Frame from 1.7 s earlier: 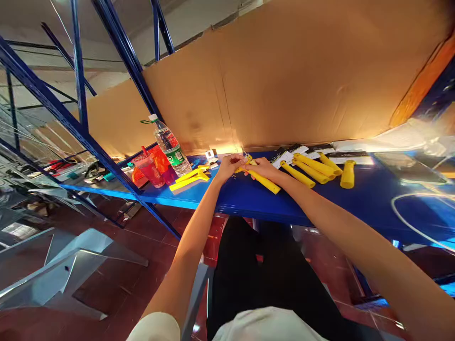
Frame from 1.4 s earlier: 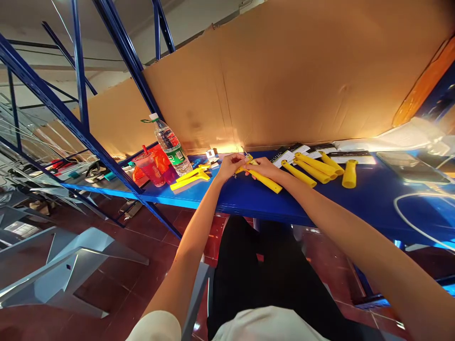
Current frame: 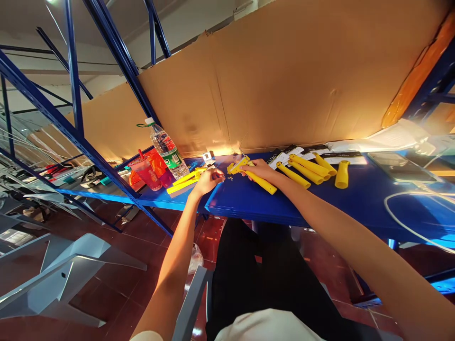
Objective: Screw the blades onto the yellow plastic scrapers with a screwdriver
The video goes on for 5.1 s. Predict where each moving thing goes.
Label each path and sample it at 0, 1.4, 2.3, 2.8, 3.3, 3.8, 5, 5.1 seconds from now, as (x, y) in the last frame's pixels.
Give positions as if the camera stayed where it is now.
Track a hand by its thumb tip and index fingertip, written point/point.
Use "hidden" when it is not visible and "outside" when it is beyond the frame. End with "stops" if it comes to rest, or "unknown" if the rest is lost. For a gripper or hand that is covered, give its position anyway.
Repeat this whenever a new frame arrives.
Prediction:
yellow plastic scraper: (257, 178) (258, 172) (259, 173) (259, 171) (258, 172) (251, 168) (209, 154) (207, 154)
black and yellow screwdriver: (246, 160) (257, 153) (255, 154) (260, 151) (257, 149) (258, 152) (233, 169) (230, 171)
left hand: (227, 177)/(224, 175) (244, 155)/(240, 157) (243, 159)/(240, 155) (241, 158)/(244, 153) (250, 163)/(253, 151) (259, 168)/(251, 147) (205, 153)/(210, 141) (203, 153)/(207, 141)
right hand: (238, 167)/(241, 170) (244, 157)/(249, 161) (242, 159)/(248, 161) (247, 155)/(250, 158) (245, 153)/(254, 161) (244, 152)/(253, 162) (227, 179)/(229, 177) (224, 181)/(226, 177)

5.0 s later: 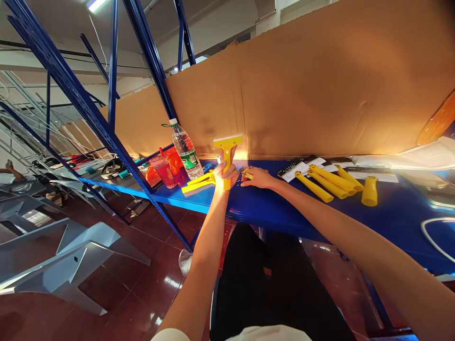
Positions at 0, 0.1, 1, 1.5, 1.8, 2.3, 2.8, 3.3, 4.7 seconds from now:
yellow plastic scraper: (227, 158) (226, 158) (226, 158) (228, 158) (228, 159) (231, 159) (230, 158) (231, 158) (239, 164)
black and yellow screwdriver: (248, 174) (245, 176) (249, 172) (249, 174) (250, 175) (248, 176) (246, 176) (247, 177) (268, 152)
left hand: (224, 157)/(229, 145) (222, 156)/(226, 145) (222, 155)/(228, 145) (225, 159)/(223, 145) (224, 159)/(225, 145) (226, 157)/(226, 145) (229, 159)/(227, 145) (229, 158)/(228, 145) (242, 161)/(238, 145)
right hand: (242, 184)/(243, 182) (239, 186)/(240, 182) (247, 174)/(247, 175) (246, 180)/(247, 179) (245, 182)/(247, 180) (246, 183)/(249, 183) (244, 182)/(246, 183) (244, 182)/(246, 183) (261, 151)/(258, 151)

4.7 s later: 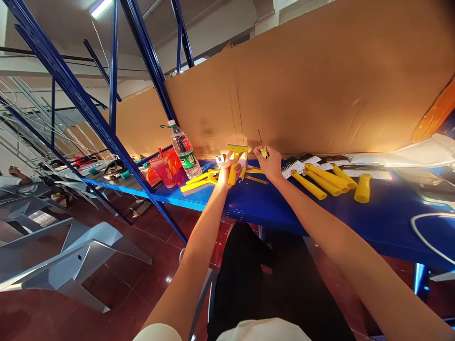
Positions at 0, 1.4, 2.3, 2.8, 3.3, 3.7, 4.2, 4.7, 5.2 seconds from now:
yellow plastic scraper: (235, 163) (243, 173) (246, 177) (243, 195) (244, 199) (240, 218) (237, 241) (239, 246) (237, 241)
black and yellow screwdriver: (264, 151) (262, 152) (260, 154) (265, 156) (265, 145) (256, 147) (268, 205) (254, 213) (256, 214)
left hand: (238, 160)/(235, 145) (252, 170)/(252, 154) (255, 171)/(255, 158) (246, 187)/(242, 176) (247, 191)/(242, 183) (242, 209)/(233, 200) (240, 232)/(233, 219) stops
right hand: (257, 150)/(254, 151) (248, 153)/(253, 156) (247, 158)/(254, 159) (254, 146)/(265, 152) (259, 146)/(265, 146) (246, 153)/(257, 131) (264, 202)/(288, 195) (250, 216)/(264, 198) (251, 216)/(266, 201)

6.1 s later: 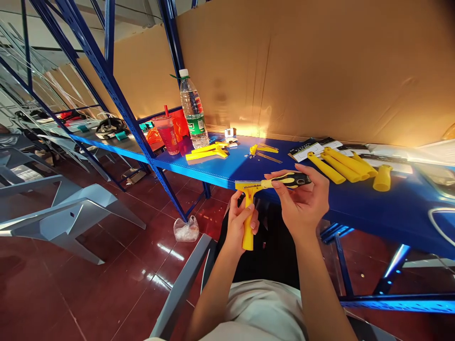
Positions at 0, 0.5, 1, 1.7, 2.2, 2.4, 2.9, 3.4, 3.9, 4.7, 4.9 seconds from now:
yellow plastic scraper: (248, 213) (250, 213) (254, 216) stops
black and yellow screwdriver: (280, 181) (267, 169) (279, 177) (283, 184) stops
right hand: (269, 185)/(294, 166) (264, 174)/(266, 142) (271, 186)/(289, 152) (274, 190)/(294, 155) (275, 192)/(285, 162) (275, 190)/(291, 159) (278, 191)/(294, 159) (277, 191)/(291, 161) (278, 190)/(292, 160) (276, 194)/(288, 167) (276, 192)/(289, 166)

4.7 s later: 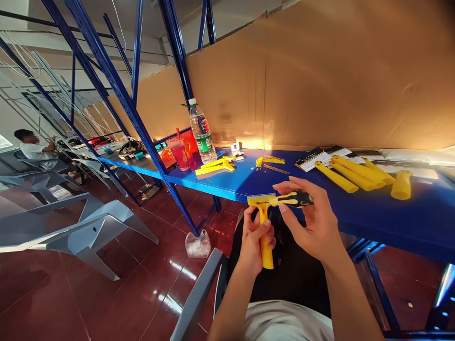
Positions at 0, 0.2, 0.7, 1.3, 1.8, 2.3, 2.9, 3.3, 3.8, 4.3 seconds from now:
black and yellow screwdriver: (287, 200) (288, 198) (287, 199) (291, 199) (289, 197) (286, 197) (289, 200) (286, 198) (284, 197) (292, 192)
right hand: (281, 206)/(289, 179) (281, 204)/(290, 179) (278, 205)/(290, 180) (283, 205)/(303, 170) (281, 205)/(302, 170) (280, 205)/(295, 173) (277, 204)/(291, 180) (278, 206)/(291, 177) (274, 204)/(287, 180) (276, 198)/(301, 177)

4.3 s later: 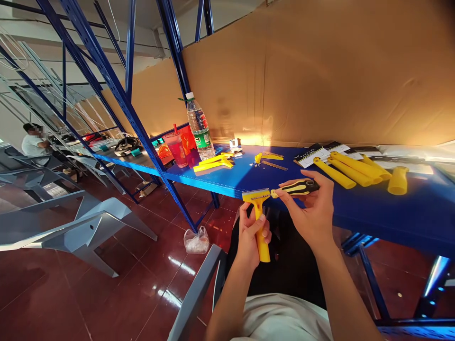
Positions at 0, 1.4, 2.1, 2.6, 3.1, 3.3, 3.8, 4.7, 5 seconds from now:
yellow plastic scraper: (260, 223) (240, 219) (242, 221) (242, 220) (249, 222) (251, 223) (254, 227) stops
black and yellow screwdriver: (291, 189) (255, 158) (257, 157) (259, 139) (300, 146) (301, 163) (279, 199) (281, 199) (285, 200)
left hand: (267, 215)/(254, 205) (244, 213)/(235, 203) (246, 214)/(236, 203) (247, 214)/(237, 203) (254, 216)/(242, 204) (255, 217)/(243, 205) (258, 224)/(247, 204) (258, 225)/(249, 208) (261, 226)/(251, 210)
right hand: (275, 194)/(300, 173) (248, 145)/(251, 143) (258, 165)/(263, 163) (251, 146)/(257, 147) (275, 138)/(277, 137) (274, 159)/(277, 160) (261, 196)/(263, 197) (256, 203)/(264, 192) (258, 202)/(267, 195)

